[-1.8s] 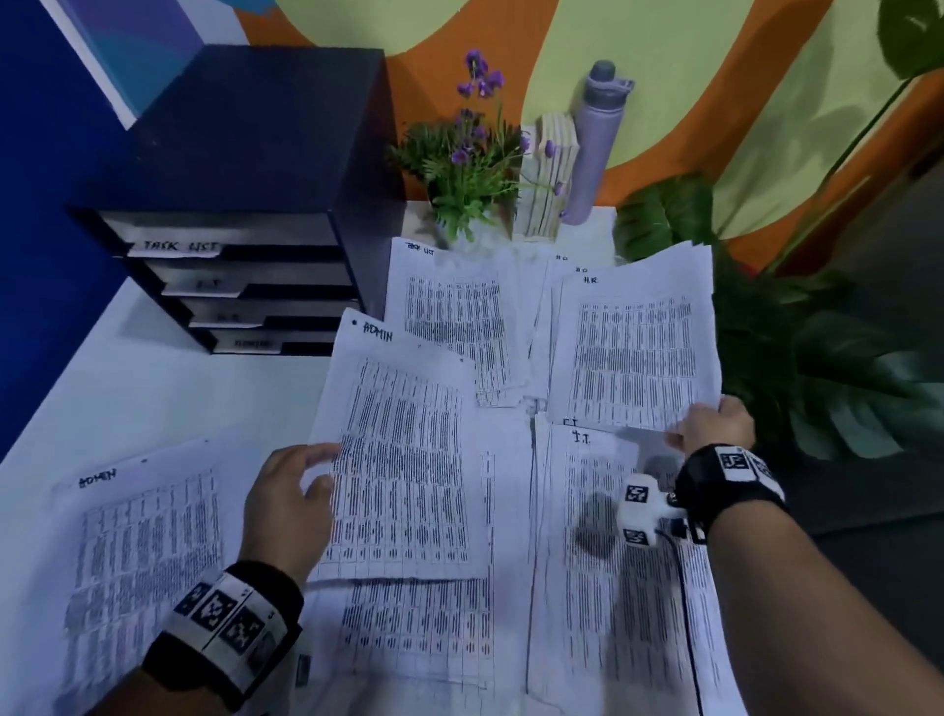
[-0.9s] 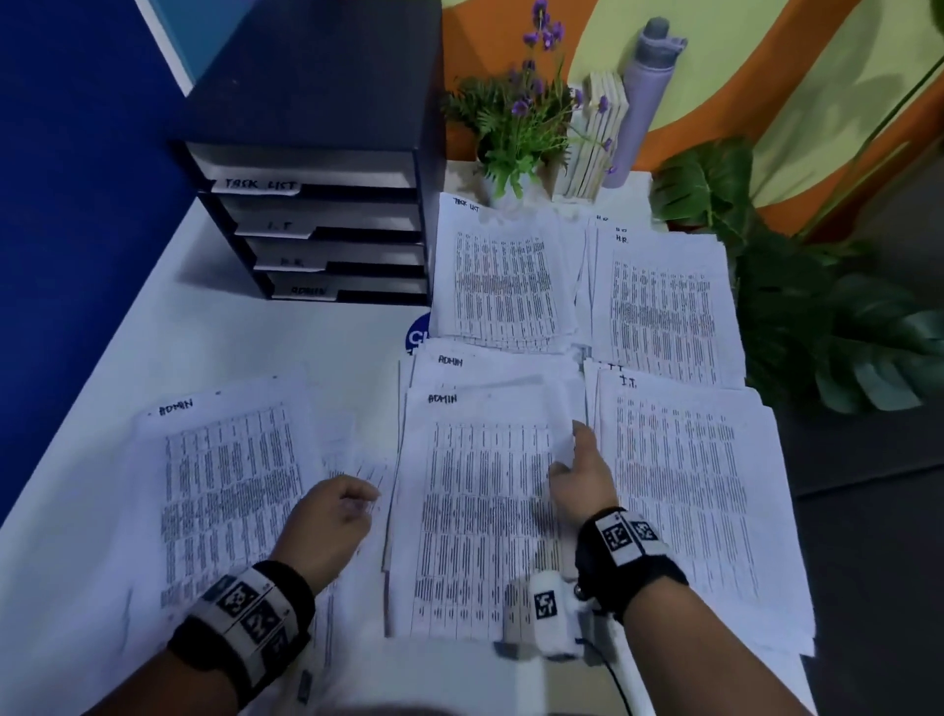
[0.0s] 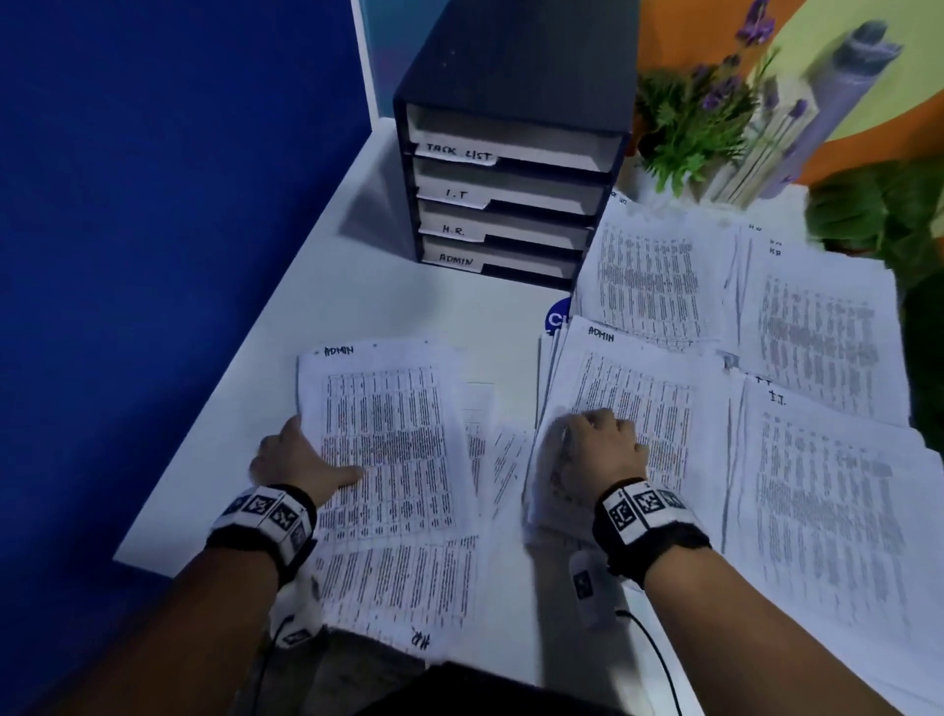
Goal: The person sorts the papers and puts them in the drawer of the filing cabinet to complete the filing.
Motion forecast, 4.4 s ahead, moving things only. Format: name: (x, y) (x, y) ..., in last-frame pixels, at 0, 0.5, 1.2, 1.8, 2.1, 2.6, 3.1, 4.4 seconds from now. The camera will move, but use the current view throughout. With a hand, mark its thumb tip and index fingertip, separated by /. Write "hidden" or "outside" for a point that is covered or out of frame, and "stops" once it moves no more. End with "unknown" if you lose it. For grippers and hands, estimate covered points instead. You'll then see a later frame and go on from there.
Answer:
printed sheet marked ADMIN: (386, 443) (423, 495) (429, 475) (438, 494) (443, 480) (530, 480) (611, 510) (596, 524)
printed sheets marked I.T.: hidden (302, 422) (329, 429) (336, 427) (387, 333) (503, 368) (583, 397) (582, 412)
left hand: (368, 473)/(293, 422) (357, 482)/(353, 463) (325, 447)/(283, 407) (335, 448)/(326, 432) (357, 426)/(344, 412) (410, 386)/(410, 369) (488, 428)/(468, 365) (515, 433)/(509, 433)
right hand: (566, 455)/(568, 419) (492, 435)/(505, 431) (500, 410)/(505, 422) (508, 431)/(515, 444) (526, 419)/(525, 416) (615, 425)/(621, 412) (699, 478)/(702, 469) (681, 466)/(696, 461)

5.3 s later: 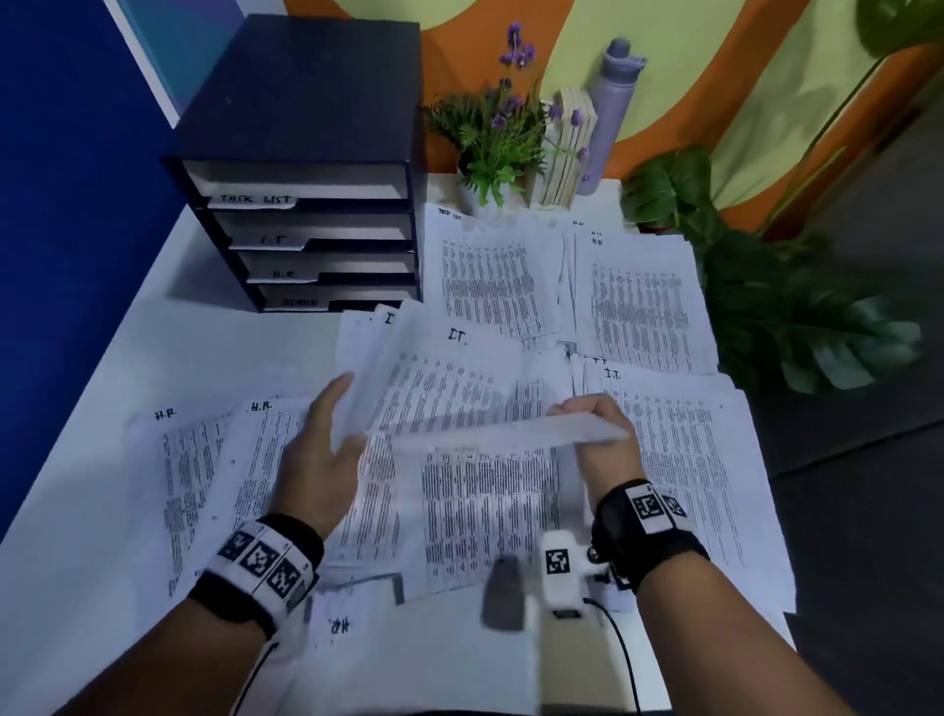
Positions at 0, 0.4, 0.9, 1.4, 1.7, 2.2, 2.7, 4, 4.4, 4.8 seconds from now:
printed sheet marked ADMIN: (487, 495) (623, 446) (704, 470) (529, 446) (492, 445) stops
printed sheets marked I.T.: (420, 406) (495, 407) (596, 435) (692, 462) stops
bunch of printed H.R. sheets: (229, 487) (229, 487) (229, 487) (229, 487) (229, 487) (310, 504) (313, 501) (349, 479) (357, 469) (333, 481)
left hand: (362, 433)/(351, 374) (520, 414)/(486, 354) (633, 425)/(619, 420) (458, 432)/(446, 406) (411, 437)/(389, 394) (269, 517)/(187, 494) (206, 491)/(202, 510) (212, 490)/(197, 491) (186, 484)/(166, 451) (206, 453)/(211, 470)
right hand: (566, 420)/(565, 410) (717, 395)/(718, 369) (802, 432)/(798, 404) (630, 442)/(624, 412) (609, 446)/(600, 421) (379, 487)/(374, 476) (352, 458)/(352, 455) (391, 439)/(406, 445) (403, 442)/(406, 443) (379, 433)/(381, 430)

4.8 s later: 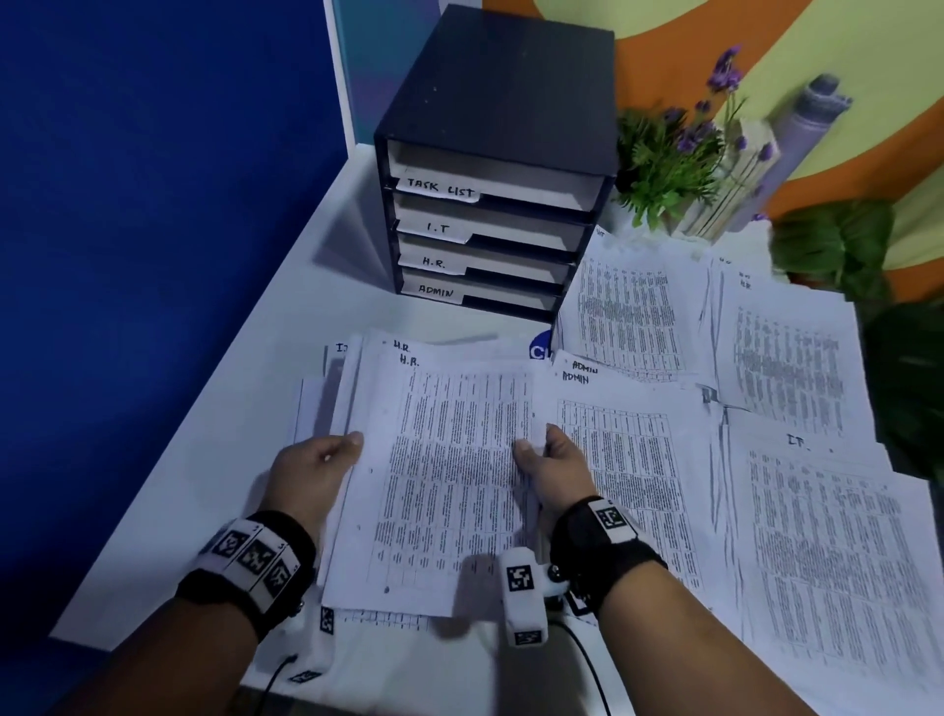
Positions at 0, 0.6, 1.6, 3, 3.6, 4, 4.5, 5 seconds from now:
bunch of printed H.R. sheets: (440, 475) (529, 415) (656, 421) (801, 356) stops
faintly printed I.T. form sheets: (313, 399) (313, 399) (313, 399) (313, 399) (397, 448) (440, 437) (450, 435) (475, 428)
printed sheets marked H.R.: hidden hidden hidden hidden hidden hidden (262, 394) (267, 429)
left hand: (359, 429)/(361, 446) (437, 386)/(422, 393) (678, 416)/(655, 373) (354, 489)/(274, 461) (319, 499)/(305, 466) (276, 482)/(270, 490) (289, 465)/(291, 463) (309, 454)/(281, 430)
right hand: (514, 443)/(517, 441) (638, 420)/(647, 434) (794, 509)/(796, 479) (521, 484)/(513, 460) (466, 470)/(475, 453) (506, 464)/(520, 477) (506, 479)/(518, 478) (531, 477)/(525, 464)

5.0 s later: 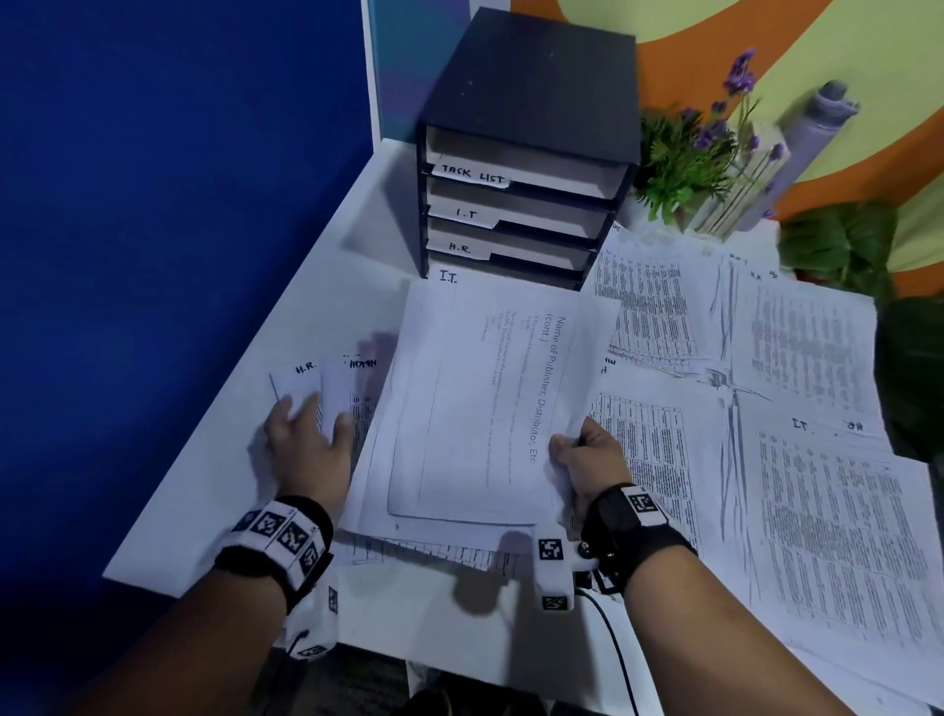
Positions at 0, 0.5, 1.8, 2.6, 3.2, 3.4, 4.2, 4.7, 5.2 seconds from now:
faintly printed I.T. form sheets: (494, 406) (510, 410) (739, 439) (840, 520) stops
printed sheet marked ADMIN: hidden (400, 369) (630, 379) (751, 375) (636, 444) stops
printed sheet marked ADMIN: (354, 399) (354, 399) (354, 399) (354, 399) (354, 399) (393, 451) (417, 460) (446, 430) (436, 430)
printed sheets marked H.R.: (298, 387) (298, 387) (298, 387) (298, 387) (298, 387) (298, 387) (298, 387) (340, 423) (363, 376)
left hand: (346, 415)/(319, 394) (405, 413)/(400, 407) (594, 371)/(597, 366) (610, 396)/(610, 373) (432, 434)/(396, 401) (408, 449)/(349, 412) (359, 435)/(347, 421) (321, 415)/(312, 439) (357, 413)/(356, 410)
right hand: (551, 447)/(547, 434) (569, 424)/(579, 439) (839, 474)/(828, 455) (813, 454)/(826, 425) (711, 492)/(725, 451) (668, 498)/(664, 449) (480, 441)/(485, 427) (508, 407)/(515, 417) (495, 415)/(506, 420)

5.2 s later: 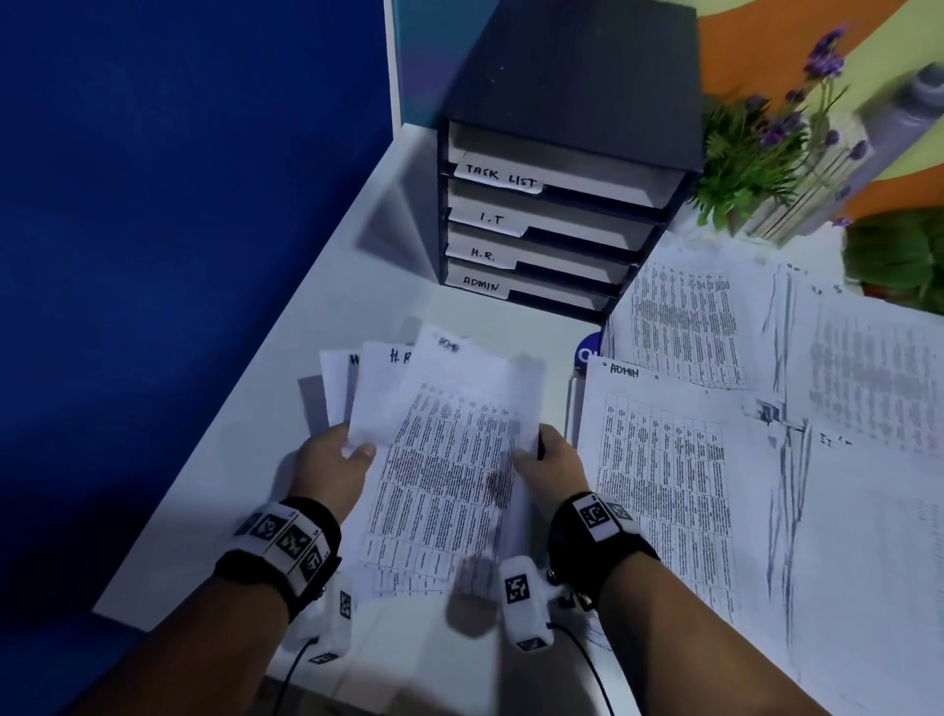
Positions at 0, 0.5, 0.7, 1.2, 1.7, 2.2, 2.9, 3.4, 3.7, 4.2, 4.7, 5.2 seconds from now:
printed sheet marked ADMIN: (450, 458) (561, 411) (616, 422) (672, 509) (663, 518) (663, 518) (663, 518) hidden hidden hidden hidden hidden
printed sheets marked H.R.: (372, 399) (444, 322) (523, 329) (669, 317) (730, 427) (881, 385) (867, 389) stops
stack of ADMIN papers: hidden hidden hidden hidden hidden hidden hidden (646, 524) (627, 524) (623, 416) (621, 407) (606, 398)
left hand: (364, 442)/(364, 436) (457, 374)/(474, 367) (528, 379)/(536, 374) (636, 317)/(651, 300) (684, 378)/(650, 312) (675, 471)/(651, 412) (642, 463)/(581, 395) (604, 489)/(582, 456) (588, 490)/(549, 436) (542, 395)/(550, 340) (549, 305)/(517, 274) (498, 262)/(511, 265)
right hand: (515, 447)/(527, 455) (629, 408)/(640, 422) (710, 433)/(711, 420) (790, 528)/(808, 488) (846, 496)/(869, 524) outside (833, 447)/(817, 428) (723, 515)/(740, 465) (694, 520)/(737, 470) (718, 420)/(750, 385) (757, 353)/(828, 255) (702, 387)/(784, 295)

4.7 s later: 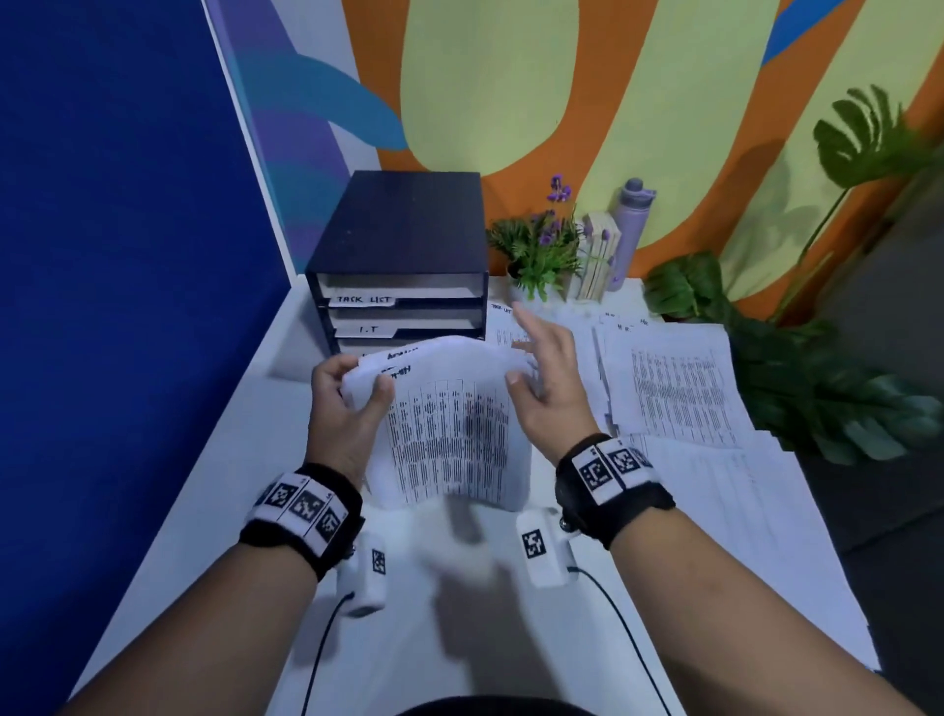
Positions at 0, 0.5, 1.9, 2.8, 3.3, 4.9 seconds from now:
stack of ADMIN papers: (445, 425) (444, 426) (451, 414) (434, 459) (412, 460) hidden
left hand: (384, 372)/(359, 358) (346, 354)/(359, 355) (397, 391)/(383, 367) (384, 433)/(373, 414) (374, 513)/(375, 486) unknown
right hand: (516, 370)/(516, 307) (506, 402)/(529, 333) (508, 389)/(528, 337) (502, 446)/(497, 441) (475, 442)/(471, 445) (603, 471)/(592, 451)

